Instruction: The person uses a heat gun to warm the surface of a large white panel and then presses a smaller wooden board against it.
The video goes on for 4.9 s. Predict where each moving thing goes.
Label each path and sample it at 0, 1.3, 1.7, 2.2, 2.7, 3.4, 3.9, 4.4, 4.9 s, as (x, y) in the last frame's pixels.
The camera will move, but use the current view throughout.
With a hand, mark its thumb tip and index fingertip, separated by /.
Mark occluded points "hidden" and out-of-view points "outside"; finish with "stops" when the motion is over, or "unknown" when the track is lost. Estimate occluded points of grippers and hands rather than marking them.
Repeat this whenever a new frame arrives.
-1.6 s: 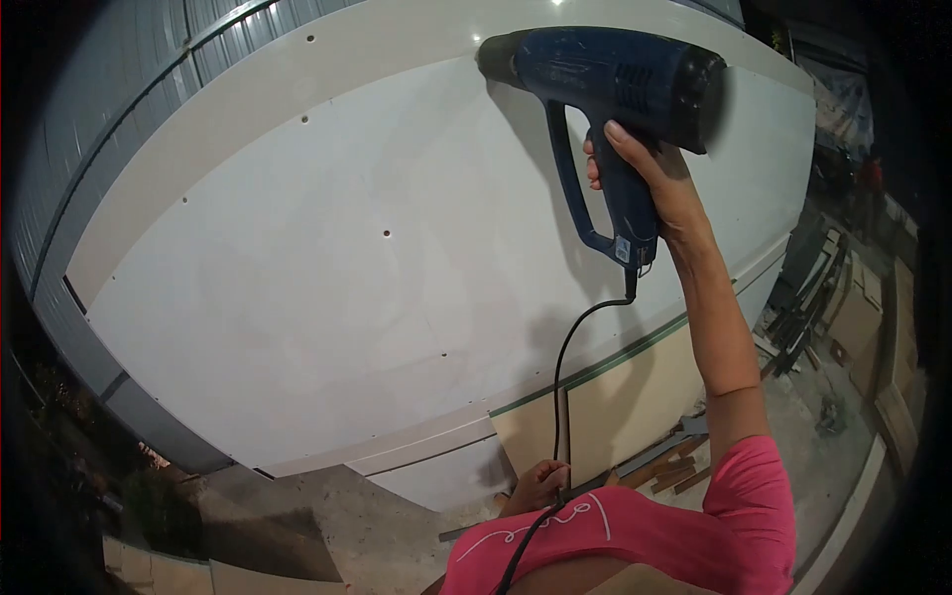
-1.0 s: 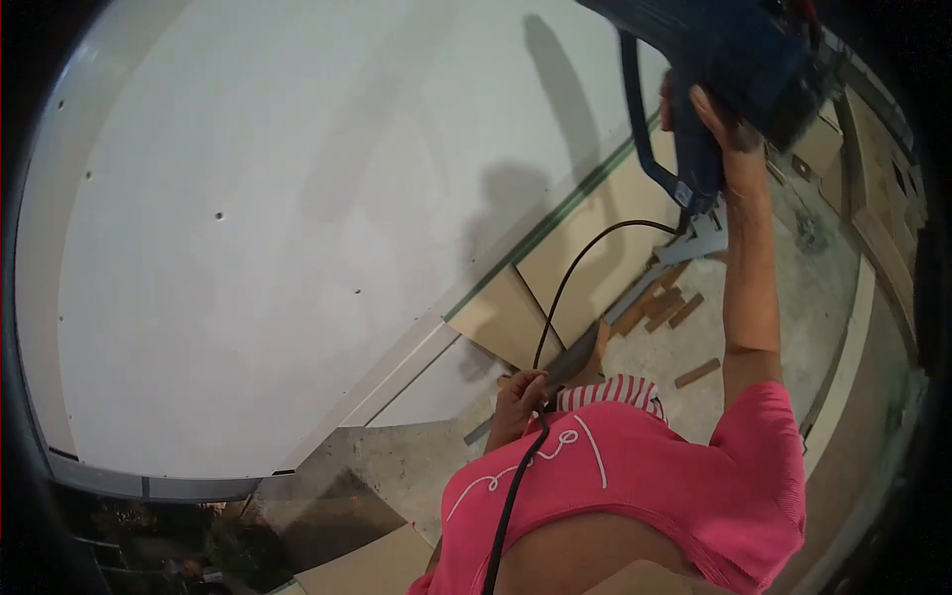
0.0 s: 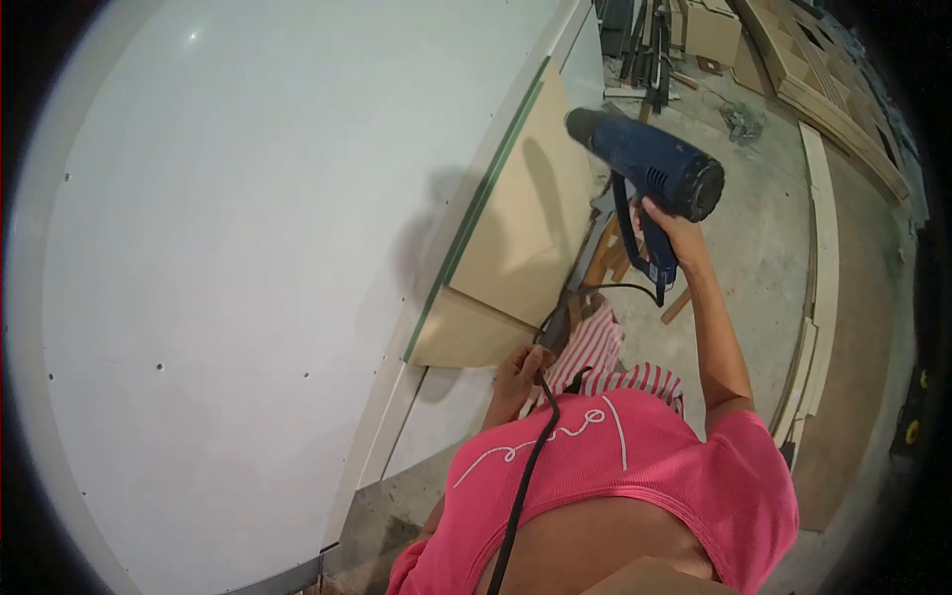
blue corded heat gun: (647, 167) (556, 113) (592, 60) (579, 46) (585, 7) outside outside outside outside
left hand: (537, 349)/(546, 354) (545, 264)/(551, 269) (562, 206)/(567, 211) (569, 162)/(575, 168) (561, 152)/(566, 155) (635, 103)/(636, 110) (624, 82)/(625, 89) (611, 85)/(611, 92) (606, 86)/(605, 90)
right hand: (641, 200)/(636, 204) (560, 122)/(553, 132) (592, 68)/(584, 76) (581, 51)/(574, 60) (593, 15)/(583, 21) outside outside outside outside

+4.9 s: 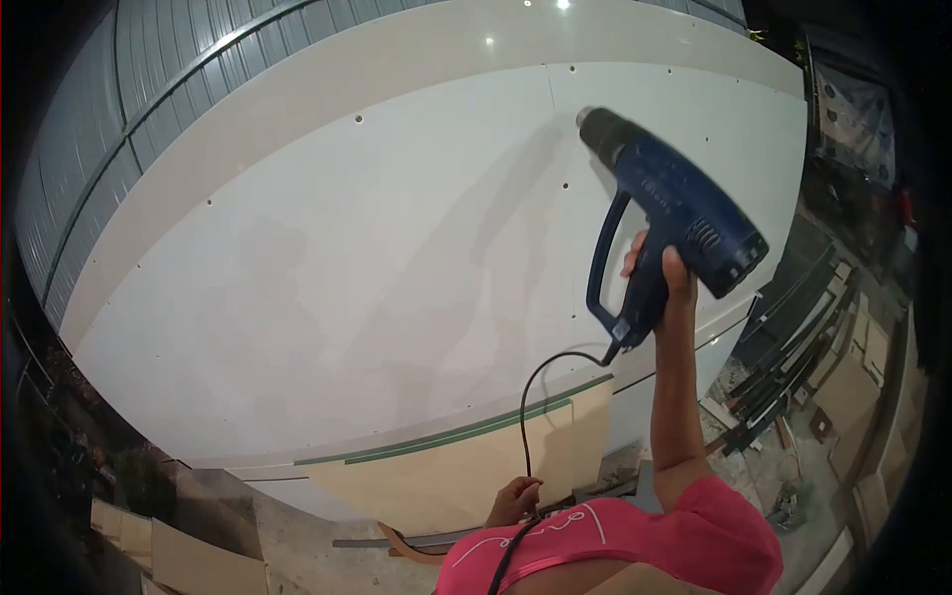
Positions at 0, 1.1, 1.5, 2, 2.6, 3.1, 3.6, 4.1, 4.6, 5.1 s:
blue corded heat gun: (669, 208) (671, 159) (730, 162) (735, 158) (777, 251) (733, 313) (730, 314) (776, 221) (763, 210) (714, 333)
left hand: (535, 486)/(541, 484) (542, 487)/(547, 486) (547, 482)/(552, 481) (578, 473)/(583, 472) (620, 478)/(623, 478) (622, 481)/(624, 487) (620, 475)/(621, 479) (634, 462)/(634, 465) (635, 463)/(635, 465) (620, 465)/(624, 472)
right hand: (666, 249)/(643, 243) (665, 187)/(647, 184) (710, 183)/(698, 176) (722, 176)/(709, 172) (769, 274)/(757, 268) (727, 332)/(719, 330) (728, 330)/(720, 327) (773, 245)/(759, 235) (760, 225)/(747, 219) (710, 360)/(704, 360)

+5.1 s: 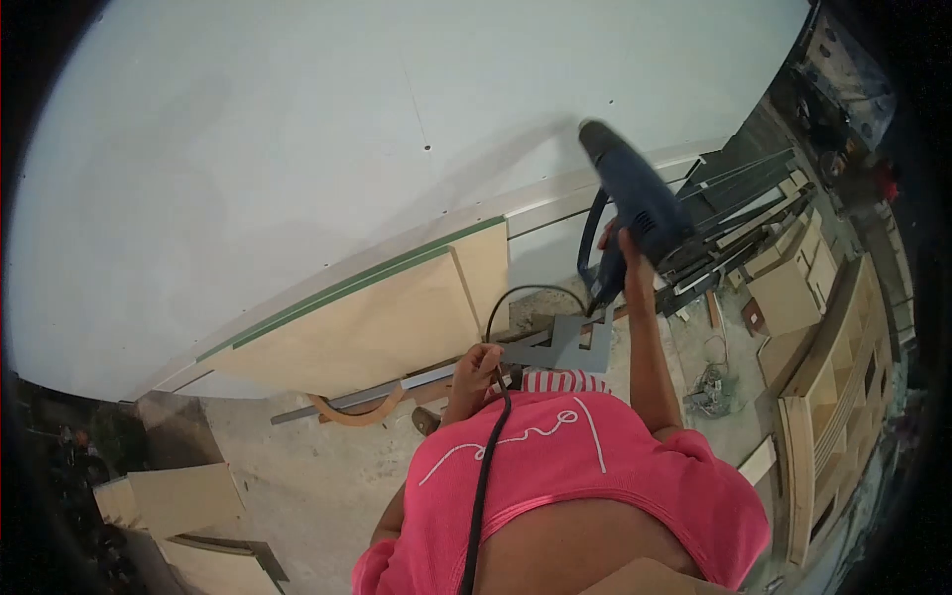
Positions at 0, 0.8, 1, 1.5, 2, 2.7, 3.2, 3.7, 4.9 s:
blue corded heat gun: (634, 193) (593, 234) (596, 236) (589, 266) (687, 325) (698, 203) (686, 187) (688, 192) (767, 167)
left hand: (495, 347)/(502, 354) (502, 377)/(507, 381) (505, 385)/(508, 388) (501, 442)/(505, 441) (624, 477)/(624, 478) (709, 316)/(705, 323) (709, 280)/(705, 288) (721, 274)/(717, 282) (737, 265)/(732, 273)
right hand: (622, 229)/(614, 226) (582, 257)/(574, 265) (582, 257)/(579, 259) (583, 296)/(575, 299) (681, 356)/(674, 356) (705, 235)/(702, 219) (698, 212)/(691, 194) (703, 225)/(700, 209) (762, 179)/(757, 184)

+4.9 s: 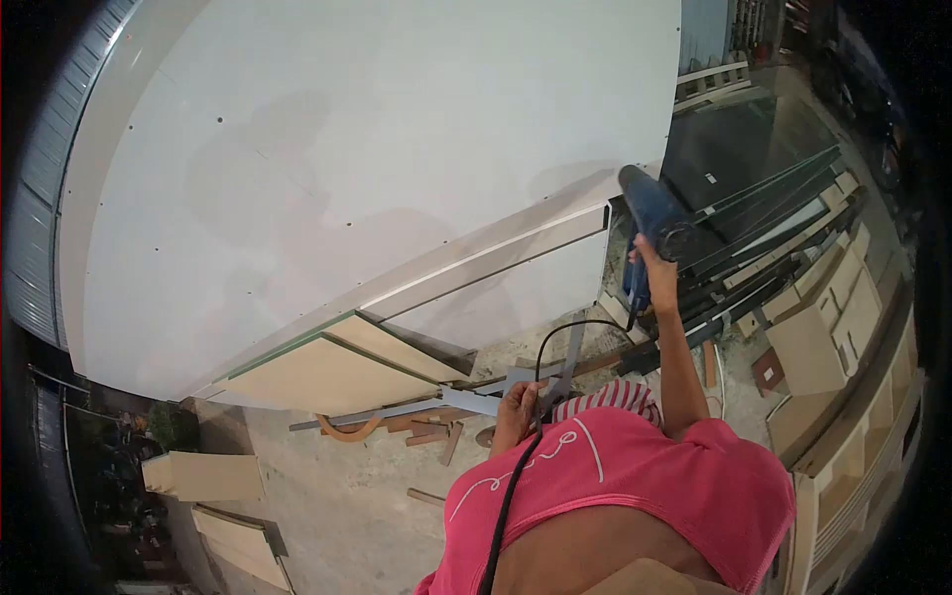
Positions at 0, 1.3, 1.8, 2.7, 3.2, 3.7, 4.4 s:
blue corded heat gun: (654, 217) (698, 179) (727, 134) (751, 64) hidden hidden outside
left hand: (536, 385)/(540, 390) (545, 372)/(549, 377) (546, 369)/(550, 373) (543, 363)/(549, 365) (513, 285)/(519, 271) (573, 572)/(633, 497) outside
right hand: (635, 242)/(637, 249) (691, 190)/(682, 197) (713, 153)/(704, 154) (738, 86)/(723, 86) outside outside outside

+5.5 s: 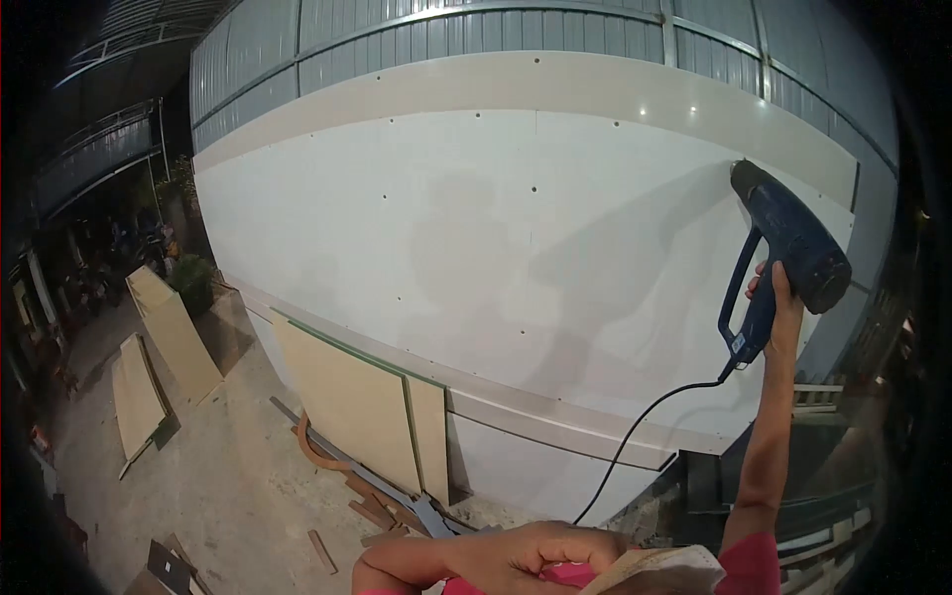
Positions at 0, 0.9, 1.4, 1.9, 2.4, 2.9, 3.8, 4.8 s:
blue corded heat gun: (787, 238) (789, 244) (689, 187) (667, 178) (666, 177) (649, 168) (627, 167) (598, 85)
left hand: outside/(623, 572) (649, 548)/(673, 531) (693, 315)/(656, 238) (667, 301)/(618, 225) (664, 302)/(623, 222) (630, 284)/(602, 216) (619, 250)/(596, 214) (634, 158)/(623, 147)
right hand: (777, 261)/(767, 262) (774, 264)/(762, 271) (673, 214)/(666, 222) (643, 203)/(637, 210) (643, 206)/(639, 205) (622, 194)/(624, 191) (575, 198)/(603, 193) (567, 112)/(597, 104)

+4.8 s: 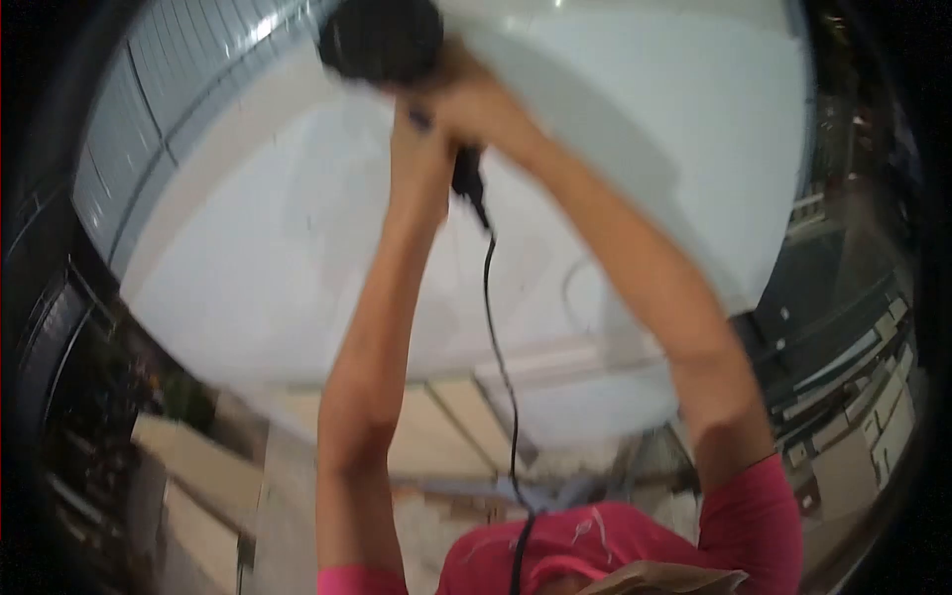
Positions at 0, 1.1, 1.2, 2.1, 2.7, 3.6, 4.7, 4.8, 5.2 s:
blue corded heat gun: (394, 52) (410, 29) (409, 29) (419, 28) (390, 100) (386, 132) (375, 141) (376, 144) (455, 185)
left hand: (461, 101)/(452, 94) (465, 106)/(435, 96) (464, 104)/(435, 95) (466, 102)/(437, 96) (436, 179)/(411, 171) (433, 208)/(410, 198) (440, 192)/(420, 180) (448, 195)/(437, 192) (546, 236)/(540, 240)
right hand: (376, 97)/(408, 68) (369, 99)/(403, 76) (366, 99)/(401, 77) (383, 97)/(415, 70) (361, 184)/(392, 150) (362, 207)/(390, 187) (426, 224)/(444, 178) (451, 237)/(460, 195) (552, 278)/(533, 231)

